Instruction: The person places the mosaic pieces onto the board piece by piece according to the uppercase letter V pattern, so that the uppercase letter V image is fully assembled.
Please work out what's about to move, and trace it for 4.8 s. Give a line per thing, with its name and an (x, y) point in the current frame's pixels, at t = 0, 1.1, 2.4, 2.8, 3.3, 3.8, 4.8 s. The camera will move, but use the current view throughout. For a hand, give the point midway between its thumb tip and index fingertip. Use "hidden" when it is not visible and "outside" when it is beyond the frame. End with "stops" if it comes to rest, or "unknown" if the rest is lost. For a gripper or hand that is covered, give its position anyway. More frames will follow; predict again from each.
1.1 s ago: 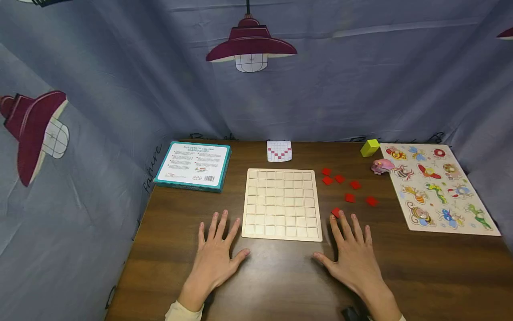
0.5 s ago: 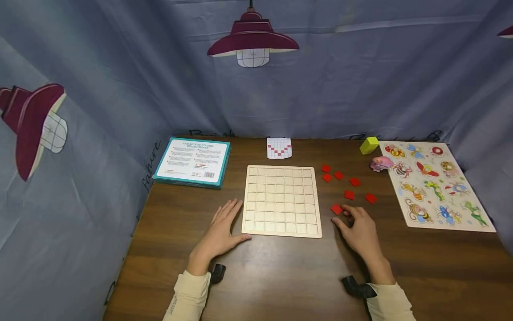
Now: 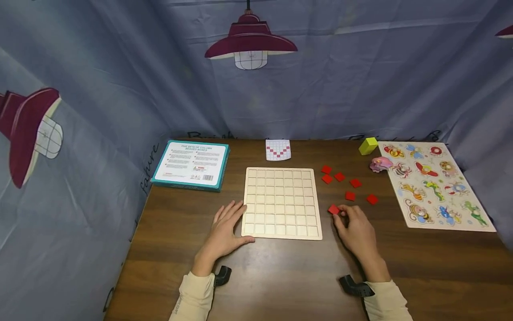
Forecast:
red square mosaic tile: (333, 210) (292, 215) (280, 218) stops
right hand: (344, 214) (300, 218) (287, 221) (286, 220) (297, 213) (350, 196) (356, 198)

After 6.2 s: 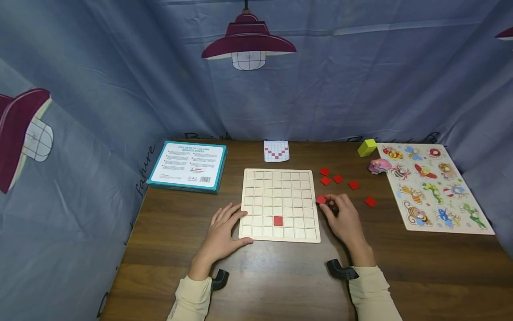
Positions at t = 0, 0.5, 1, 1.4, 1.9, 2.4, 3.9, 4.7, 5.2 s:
red square mosaic tile: (321, 200) (304, 201) (280, 206) (270, 210) stops
red square mosaic tile: (370, 202) (370, 202) (370, 202) (370, 202) (370, 202) (370, 202) (370, 201) (361, 200) (360, 200)
right hand: (329, 203) (311, 204) (287, 208) (276, 212) (275, 211) (275, 210) (377, 200) (370, 201) (370, 203)

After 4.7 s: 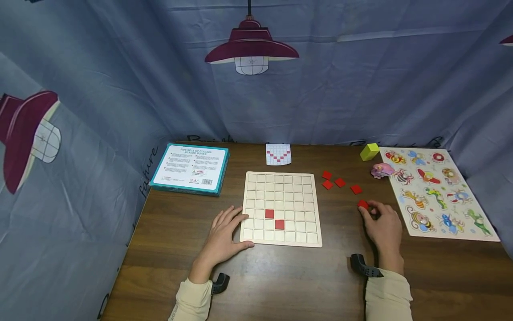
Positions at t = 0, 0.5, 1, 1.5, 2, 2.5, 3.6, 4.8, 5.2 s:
red square mosaic tile: (363, 204) (362, 205) (355, 202) (322, 197) (280, 199) (262, 204) stops
right hand: (372, 206) (373, 207) (365, 204) (329, 200) (287, 201) (268, 205) (265, 205) (361, 190) (363, 192)

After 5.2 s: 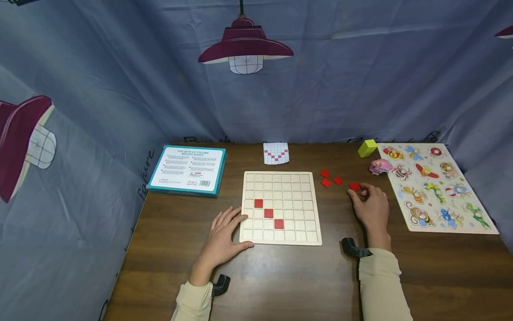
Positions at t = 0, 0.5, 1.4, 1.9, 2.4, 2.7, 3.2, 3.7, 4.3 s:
red square mosaic tile: (354, 186) (352, 188) (349, 188) (344, 187) (311, 192) (297, 191) (276, 191) (259, 193) (250, 194)
right hand: (362, 188) (362, 189) (359, 190) (354, 190) (321, 194) (305, 195) (283, 193) (266, 193) (256, 194)

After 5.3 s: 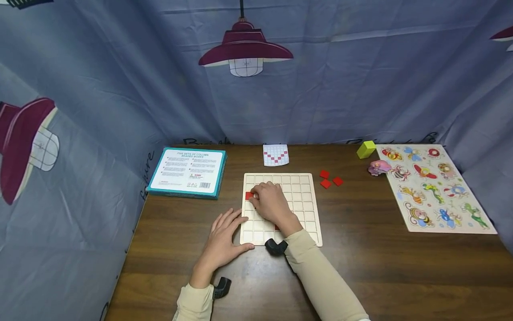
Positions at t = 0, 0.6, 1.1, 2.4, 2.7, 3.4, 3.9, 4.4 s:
red square mosaic tile: (337, 181) (337, 181) (338, 181) (336, 192) (330, 194) (297, 209) (290, 214) (289, 214)
right hand: (257, 196) (339, 186) (348, 183) (346, 194) (340, 197) (304, 210) (297, 216) (297, 216)

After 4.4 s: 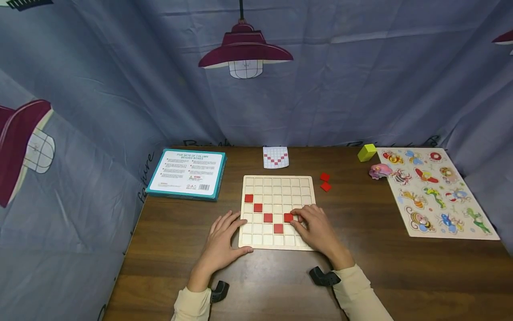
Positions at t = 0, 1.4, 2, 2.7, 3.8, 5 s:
red square mosaic tile: (325, 187) (325, 187) (325, 187) (326, 188) (319, 194) (298, 209)
right hand: (296, 219) (295, 220) (326, 196) (336, 189) (329, 198) (307, 210)

